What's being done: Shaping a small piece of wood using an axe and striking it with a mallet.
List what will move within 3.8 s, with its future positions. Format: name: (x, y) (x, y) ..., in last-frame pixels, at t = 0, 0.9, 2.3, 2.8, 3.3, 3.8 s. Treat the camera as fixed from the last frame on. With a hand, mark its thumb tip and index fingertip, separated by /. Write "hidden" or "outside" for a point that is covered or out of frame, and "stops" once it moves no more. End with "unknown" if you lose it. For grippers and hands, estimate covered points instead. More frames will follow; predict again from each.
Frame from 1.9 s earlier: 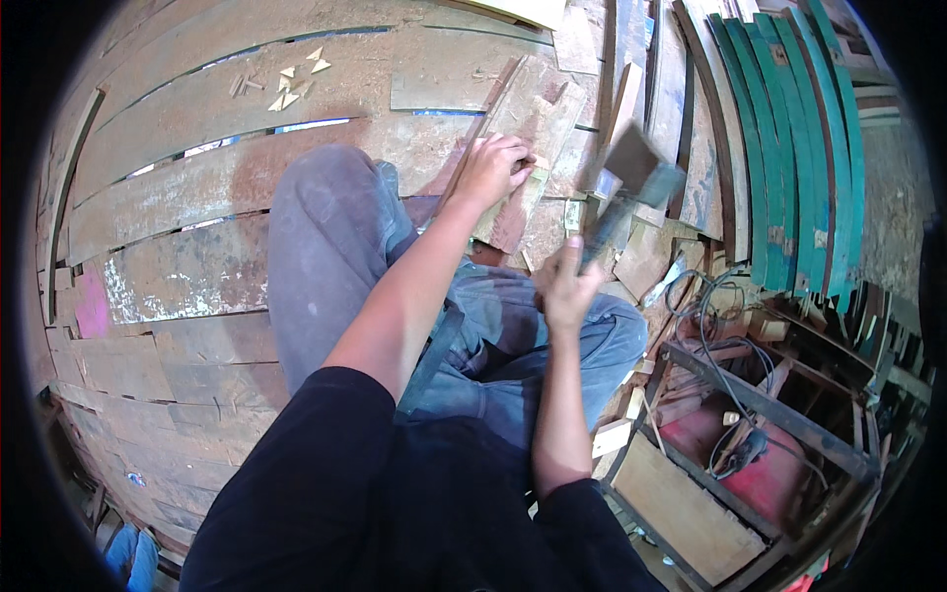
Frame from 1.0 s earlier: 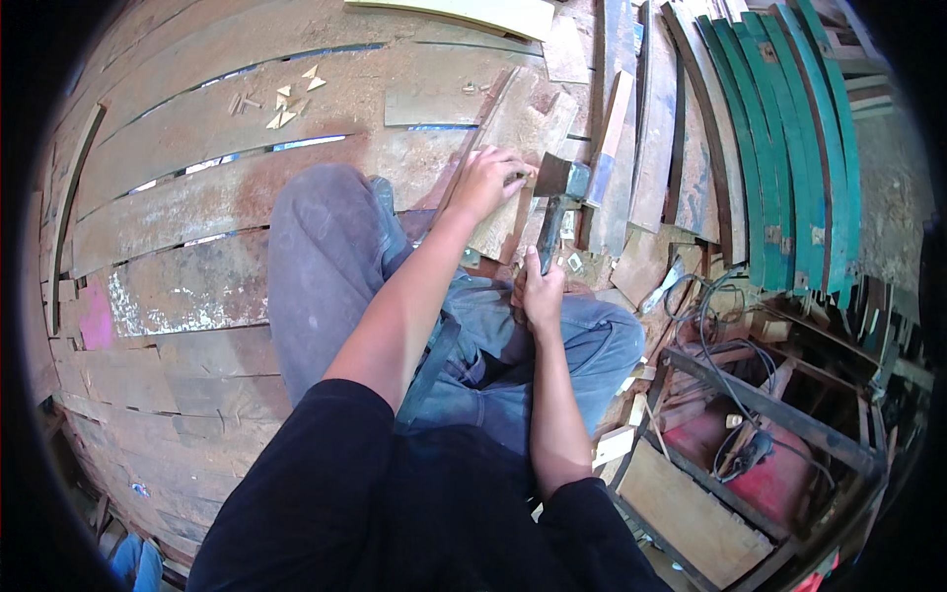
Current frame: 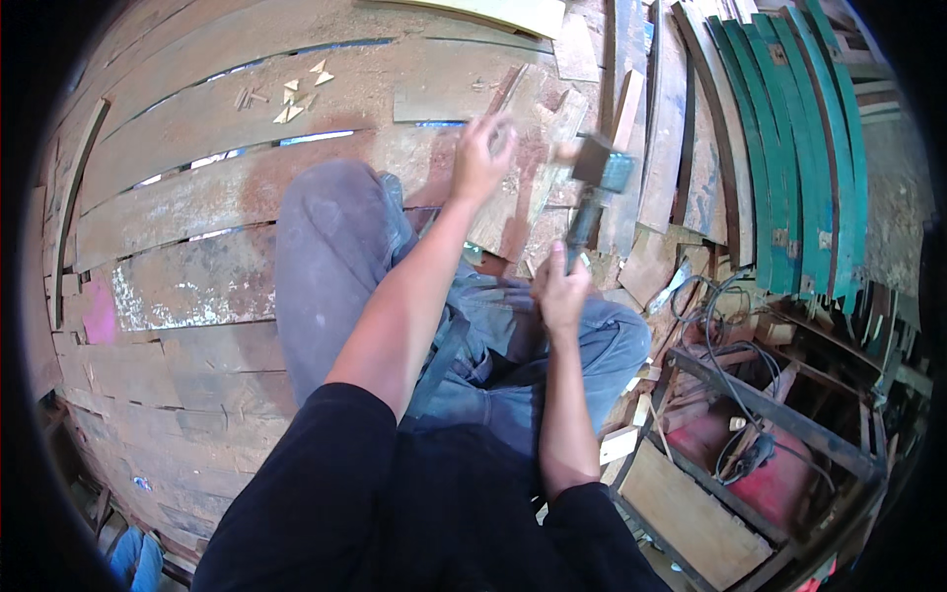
axe with dark steel head: (590, 200) (556, 192) (652, 224) (660, 280) (659, 256) (612, 211)
small pale wood piece: (561, 154) (525, 165) hidden (530, 151) (530, 151) (512, 169)
small triangular wood wedge: hidden hidden (599, 136) (570, 123) (537, 109) (524, 117)
left hand: (512, 137)/(511, 124) (489, 133)/(489, 127) (531, 168)/(540, 147) (584, 142)/(584, 136) (532, 128)/(536, 108) (511, 179)/(517, 161)
right hand: (558, 242)/(552, 263) (530, 234)/(532, 258) (626, 253)/(609, 269) (652, 287)/(633, 293) (650, 268)/(628, 276) (592, 234)/(581, 256)

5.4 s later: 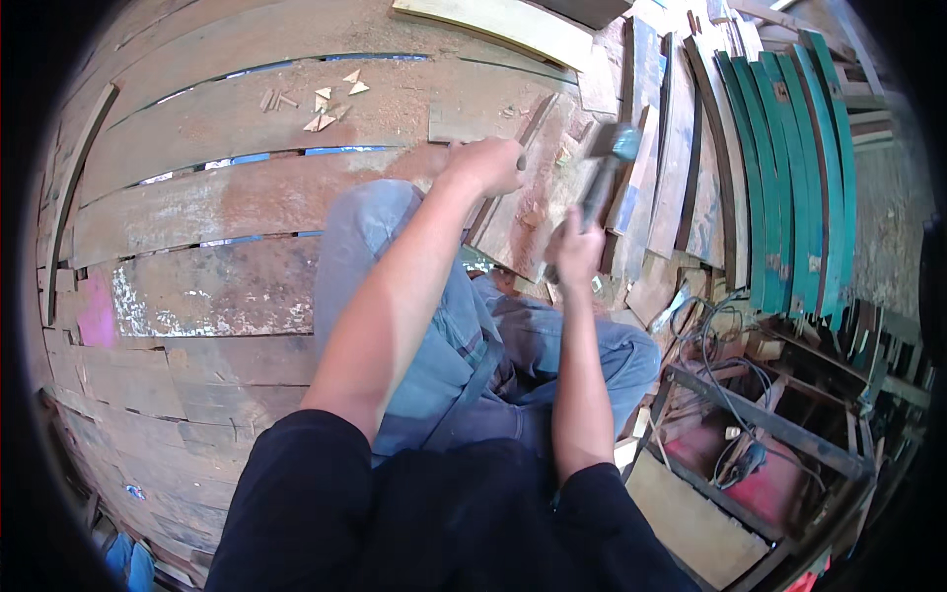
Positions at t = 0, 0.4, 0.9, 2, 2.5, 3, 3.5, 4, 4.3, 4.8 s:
axe with dark steel head: (604, 178) (582, 184) (620, 236) (567, 193) (582, 189) (571, 193) (601, 177) (567, 184) (561, 184) (575, 208)
left hand: (506, 180)/(508, 166) (502, 168)/(503, 157) (525, 148)/(528, 130) (514, 97)/(517, 76) (487, 89)/(490, 77) (496, 90)/(499, 81) (494, 90)/(496, 81) (494, 87)/(497, 78) (489, 90)/(494, 82) (423, 40)/(429, 30)
right hand: (589, 199)/(578, 219) (570, 201)/(560, 218) (611, 255)/(597, 265) (546, 232)/(543, 255) (559, 223)/(558, 245) (552, 227)/(549, 251) (579, 217)/(571, 241) (547, 218)/(544, 237) (539, 218)/(538, 240) (552, 237)/(550, 247)

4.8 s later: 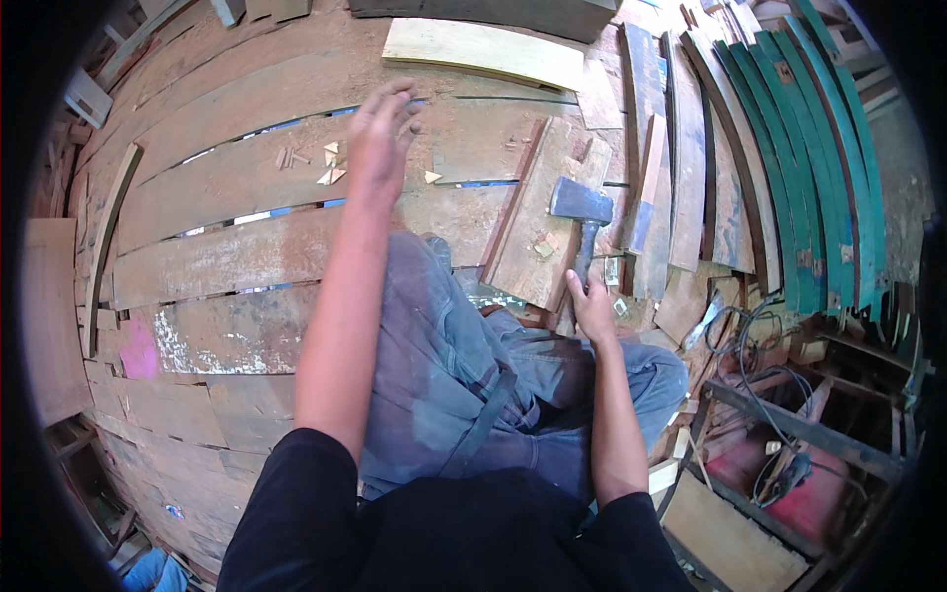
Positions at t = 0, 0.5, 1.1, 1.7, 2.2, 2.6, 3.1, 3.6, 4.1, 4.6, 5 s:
axe with dark steel head: (586, 240) (570, 237) (570, 237) (579, 240) (607, 267) (584, 271) (569, 255) (616, 233) (567, 258) (633, 259) (645, 289)
small pale wood piece: (543, 249) (543, 249) (543, 249) (543, 249) (538, 239) (545, 219) (544, 213) (430, 215) stops
left hand: (403, 94)/(409, 82) (417, 190)/(432, 165) (337, 161)/(337, 144) (301, 186)/(306, 162) (530, 241)/(546, 228) (539, 222)/(540, 212) (542, 224)/(542, 214) (507, 184)/(509, 178) (508, 187)/(509, 178) (521, 179)/(526, 169) (526, 197)/(528, 193)
right hand: (568, 271)/(570, 280) (615, 197)/(616, 192) (571, 156)/(571, 137) (555, 282)/(571, 286) (579, 316)/(591, 307) (559, 312)/(564, 308) (551, 307)/(554, 300) (585, 288)/(586, 284) (555, 296)/(557, 295) (613, 292)/(606, 298) (628, 305)/(620, 314)

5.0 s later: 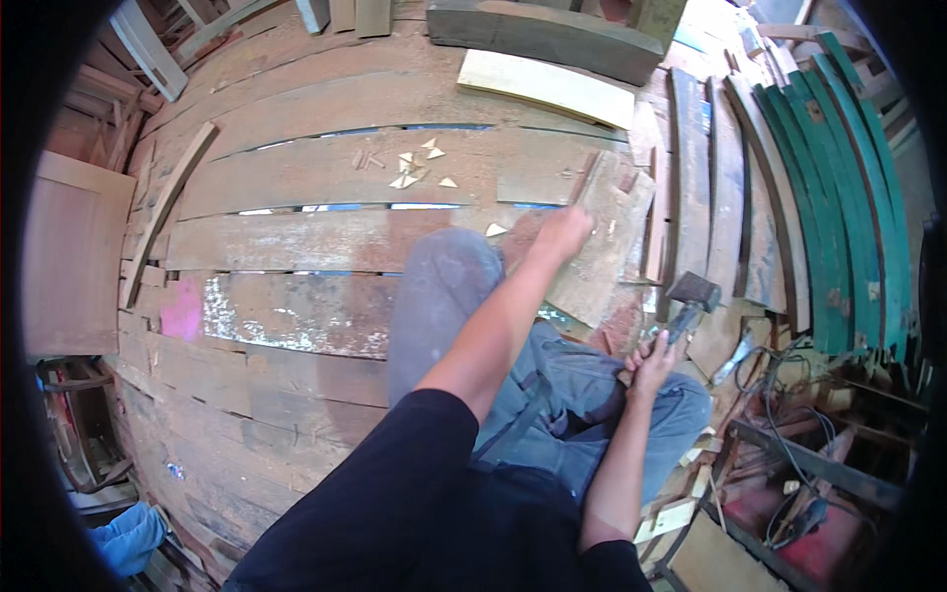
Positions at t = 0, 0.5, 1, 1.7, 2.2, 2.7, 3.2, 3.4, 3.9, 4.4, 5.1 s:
axe with dark steel head: (684, 318) (674, 313) (663, 310) (673, 311) (669, 304) (639, 283) (626, 281) (620, 280) (621, 284) (657, 277) (622, 297)
small pale wood piece: (496, 229) (496, 229) (490, 230) (614, 231) (604, 253) (599, 255) (595, 255) (595, 254) (596, 253) (595, 253) hidden
left hand: (585, 225)/(587, 222) (450, 170)/(451, 154) (480, 238)/(496, 235) (598, 255)/(616, 236) (593, 267)/(611, 248) (593, 259)/(594, 248) (595, 259)/(597, 251) (595, 259)/(597, 250) (590, 251)/(593, 245) (555, 217)/(557, 213) (619, 261)/(623, 257)
right hand: (667, 333)/(659, 341) (659, 324)/(652, 337) (643, 329)/(638, 338) (651, 325)/(645, 335) (646, 323)/(641, 325) (618, 321)/(614, 331) unknown

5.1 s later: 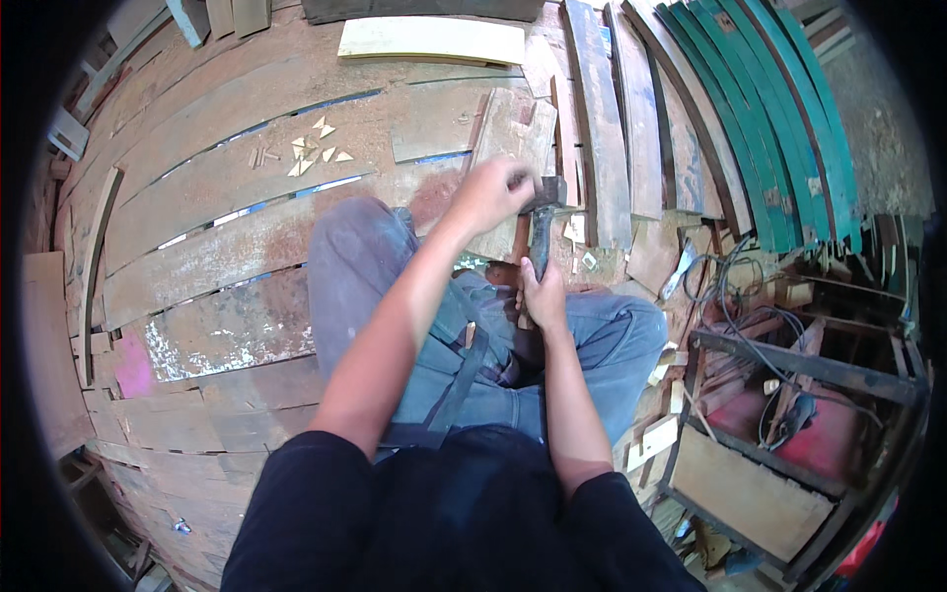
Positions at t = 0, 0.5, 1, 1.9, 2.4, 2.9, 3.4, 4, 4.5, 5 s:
axe with dark steel head: (542, 229) (535, 238) (535, 238) (535, 238) (535, 238) (535, 238) (535, 238) (535, 238) (535, 238) (520, 227)
large pale angular wood block: hidden hidden hidden hidden (662, 382) (641, 373) (596, 384) (599, 385) (566, 339) (529, 232)
left hand: (527, 192)/(531, 188) (487, 333)/(487, 330) (406, 207)/(407, 187) (271, 208)/(268, 195) (199, 209)/(197, 194) (168, 220)/(168, 198) (572, 385)/(594, 310) (585, 371)/(595, 352) (541, 361)/(588, 311) (543, 284)/(564, 186)
right hand: (524, 261)/(530, 263) (573, 237)/(579, 235) (572, 232)/(583, 229) (397, 166)/(400, 152) (650, 393)/(656, 392) (649, 391)/(639, 388) (633, 394)/(617, 375) (600, 427)/(644, 374) (630, 355)/(634, 315) (488, 270)/(503, 281)

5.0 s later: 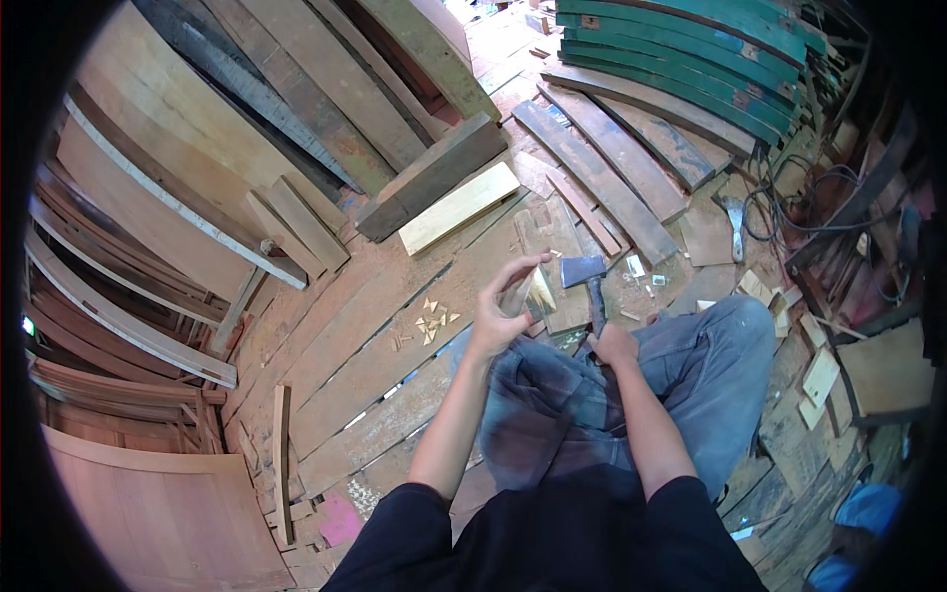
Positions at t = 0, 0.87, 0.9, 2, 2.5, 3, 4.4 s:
axe with dark steel head: (595, 293) (684, 365) (674, 381) (707, 341) (692, 314) (675, 347) (652, 314)
large pale angular wood block: (533, 293) (525, 292) (531, 296) (551, 312) (583, 304) (564, 261) (551, 243)
left hand: (547, 313)/(541, 258) (532, 320)/(502, 261) (543, 329)/(512, 267) (558, 325)/(534, 272) (592, 318)/(568, 262) (575, 290)/(548, 241) (559, 257)/(548, 238)
right hand: (590, 336)/(608, 339) (652, 369)/(660, 360) (650, 378)/(661, 369) (663, 372)/(665, 374) (669, 368)/(668, 382) (641, 388)/(640, 399) (637, 346)/(647, 370)

